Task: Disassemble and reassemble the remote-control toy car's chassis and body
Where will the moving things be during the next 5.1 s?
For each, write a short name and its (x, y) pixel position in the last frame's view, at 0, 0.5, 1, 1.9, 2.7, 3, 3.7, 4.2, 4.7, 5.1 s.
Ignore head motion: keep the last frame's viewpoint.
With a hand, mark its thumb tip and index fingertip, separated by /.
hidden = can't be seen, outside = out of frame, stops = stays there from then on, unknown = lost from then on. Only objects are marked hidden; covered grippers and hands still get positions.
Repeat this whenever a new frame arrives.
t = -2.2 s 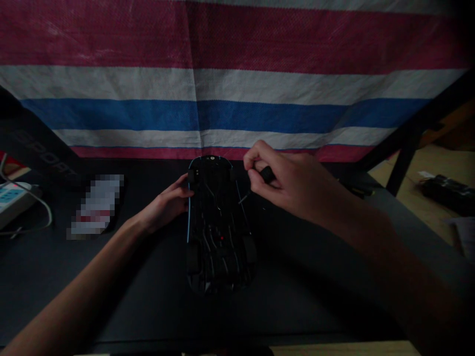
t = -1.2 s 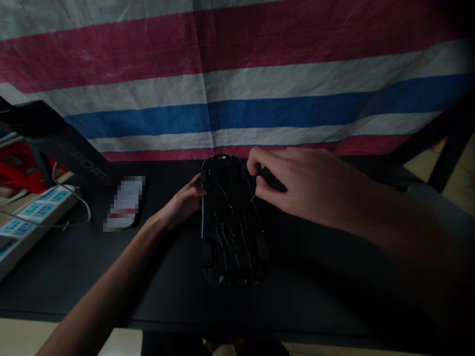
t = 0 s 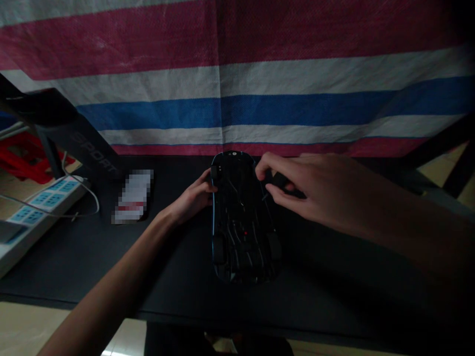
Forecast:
small black-handled screwdriver: (275, 181) (279, 178) (280, 176) (281, 176) (284, 175) (286, 176) (283, 170) (276, 177) (281, 176) (281, 178)
right hand: (273, 187)/(261, 181) (270, 177)/(272, 173) (268, 178)/(274, 176) (271, 180)/(270, 178) (275, 174)/(272, 174) (278, 174)/(269, 173) (269, 165)/(271, 172) (260, 173)/(259, 175) (270, 172)/(263, 172) (272, 178)/(262, 173)

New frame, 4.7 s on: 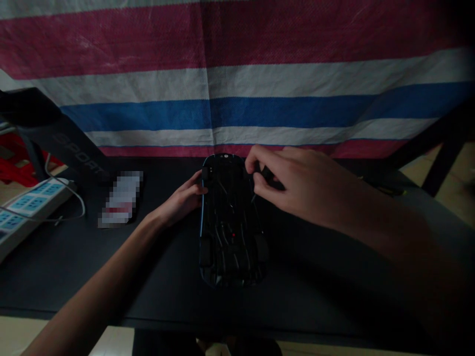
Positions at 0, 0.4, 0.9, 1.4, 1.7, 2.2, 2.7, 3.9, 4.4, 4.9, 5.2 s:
small black-handled screwdriver: (266, 178) (267, 180) (270, 180) (280, 185) (269, 178) (287, 197) (285, 201) (217, 194) (215, 191) (208, 176) (214, 171)
right hand: (256, 174)/(250, 174) (258, 180)/(248, 175) (267, 183)/(258, 179) (268, 182)/(267, 185) (260, 161)/(260, 182) (281, 199)/(280, 202) (279, 206)/(278, 207) (207, 206)/(209, 208) (204, 197)/(206, 200) (192, 175)/(199, 180) (202, 171)/(206, 176)

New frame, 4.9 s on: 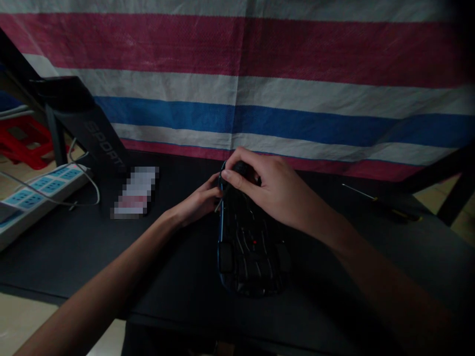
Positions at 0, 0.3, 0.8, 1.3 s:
small black-handled screwdriver: (236, 176) (241, 172) (237, 178) (234, 186)
left hand: (228, 194)/(233, 176) (226, 195)/(232, 175) (227, 193)/(233, 177) (225, 189)/(231, 186)
right hand: (220, 173)/(225, 179) (229, 171)/(232, 176) (225, 178)/(225, 183) (220, 180)/(216, 183)

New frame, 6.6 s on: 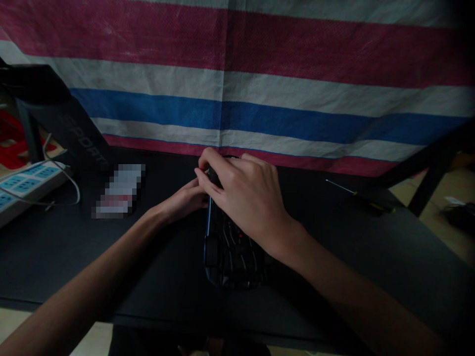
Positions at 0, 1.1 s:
small black-handled screwdriver: (212, 178) (270, 213)
left hand: (215, 186)/(223, 182) (154, 339)/(146, 285)
right hand: (199, 172)/(201, 170) (263, 192)/(265, 193)

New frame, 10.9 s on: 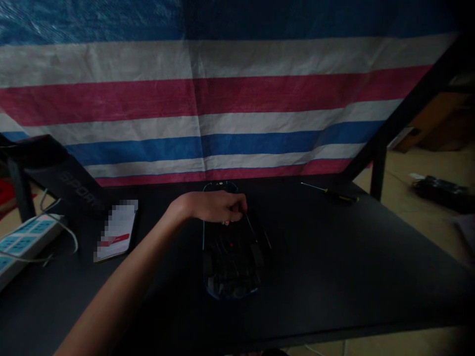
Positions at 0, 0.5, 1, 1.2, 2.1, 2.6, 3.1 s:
small black-handled screwdriver: (264, 231) (264, 231) (264, 231) (264, 231) (261, 193) stops
left hand: (239, 221)/(244, 218) (241, 223)/(246, 218) (243, 232)/(245, 220) (245, 233)/(245, 221) stops

